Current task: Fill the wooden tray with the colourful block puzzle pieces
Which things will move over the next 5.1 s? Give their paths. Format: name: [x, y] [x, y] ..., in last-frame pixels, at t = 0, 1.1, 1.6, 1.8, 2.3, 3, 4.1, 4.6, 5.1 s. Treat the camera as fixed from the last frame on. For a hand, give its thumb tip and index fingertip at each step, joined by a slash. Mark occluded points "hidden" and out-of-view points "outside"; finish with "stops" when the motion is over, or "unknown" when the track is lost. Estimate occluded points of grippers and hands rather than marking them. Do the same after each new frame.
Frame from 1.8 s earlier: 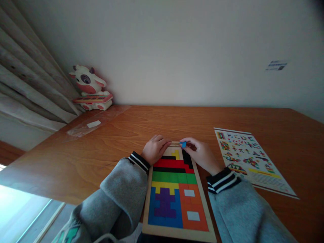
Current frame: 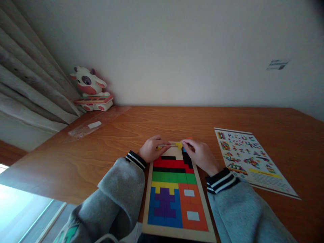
blue L-shaped puzzle piece: [184, 148] hidden hidden hidden hidden [206, 142] stops
yellow T-shaped puzzle piece: [178, 145] [190, 138] [191, 138] [193, 138] [197, 143] [199, 144] stops
black bar puzzle piece: [169, 158] [170, 154] [170, 150] [168, 150] [169, 150] [154, 138] [155, 142] [156, 140] [157, 137]
left hand: [170, 147]/[171, 145] [172, 155]/[173, 152] [169, 150]/[172, 149] [167, 146]/[168, 146] [167, 149]/[166, 146] [156, 139]/[157, 138] [165, 144]/[164, 141] [172, 144]/[169, 142] [164, 160]/[164, 152]
right hand: [184, 143]/[180, 143] [195, 135]/[193, 137] [196, 135]/[194, 136] [199, 135]/[197, 137] [203, 139]/[202, 142] [201, 141]/[201, 141] [200, 140]/[201, 140] [177, 149]/[177, 149] [174, 154]/[173, 153]

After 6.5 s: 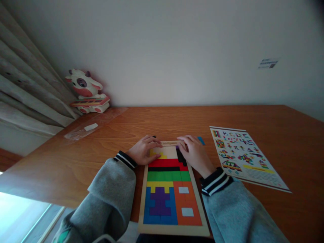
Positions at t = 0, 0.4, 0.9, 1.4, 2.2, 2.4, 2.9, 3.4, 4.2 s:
orange U-shaped puzzle piece: hidden hidden [174, 149] [165, 146] [160, 152] stops
left hand: [159, 156]/[163, 148] [155, 142]/[159, 140] [159, 141]/[160, 139] [159, 140]/[159, 139] [159, 146]/[159, 146] [151, 137]/[152, 137] [153, 142]/[156, 141] [145, 140]/[149, 138] [148, 138]/[153, 137]
right hand: [180, 144]/[177, 140] [186, 140]/[183, 138] [178, 143]/[175, 143] [168, 148]/[166, 144] [165, 155]/[163, 150] [164, 156]/[163, 151] [187, 138]/[186, 138] [196, 140]/[196, 138] [192, 143]/[193, 140]

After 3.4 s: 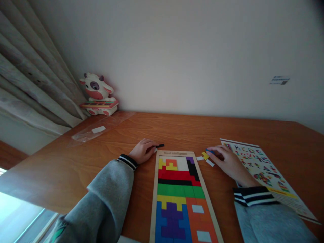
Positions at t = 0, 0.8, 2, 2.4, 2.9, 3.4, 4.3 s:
yellow T-shaped puzzle piece: [205, 155] [205, 153] [206, 154] [206, 153] [189, 149] [164, 157] [168, 158]
left hand: [155, 148]/[159, 146] [158, 146]/[162, 145] [159, 149]/[163, 150] [159, 149]/[162, 150] [158, 149]/[163, 151] [158, 150]/[163, 150] [163, 157]/[164, 150]
right hand: [208, 152]/[207, 150] [204, 155]/[204, 152] [208, 154]/[206, 153] [205, 155]/[207, 153] [190, 152]/[189, 150] [166, 163]/[162, 159] [177, 160]/[176, 152]

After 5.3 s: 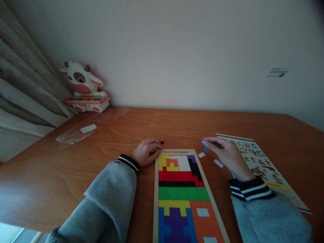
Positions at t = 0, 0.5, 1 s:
blue L-shaped puzzle piece: [205, 145] [177, 153] [175, 154]
right hand: [205, 142]/[202, 140] [187, 151]/[184, 152] [181, 159]/[175, 154]

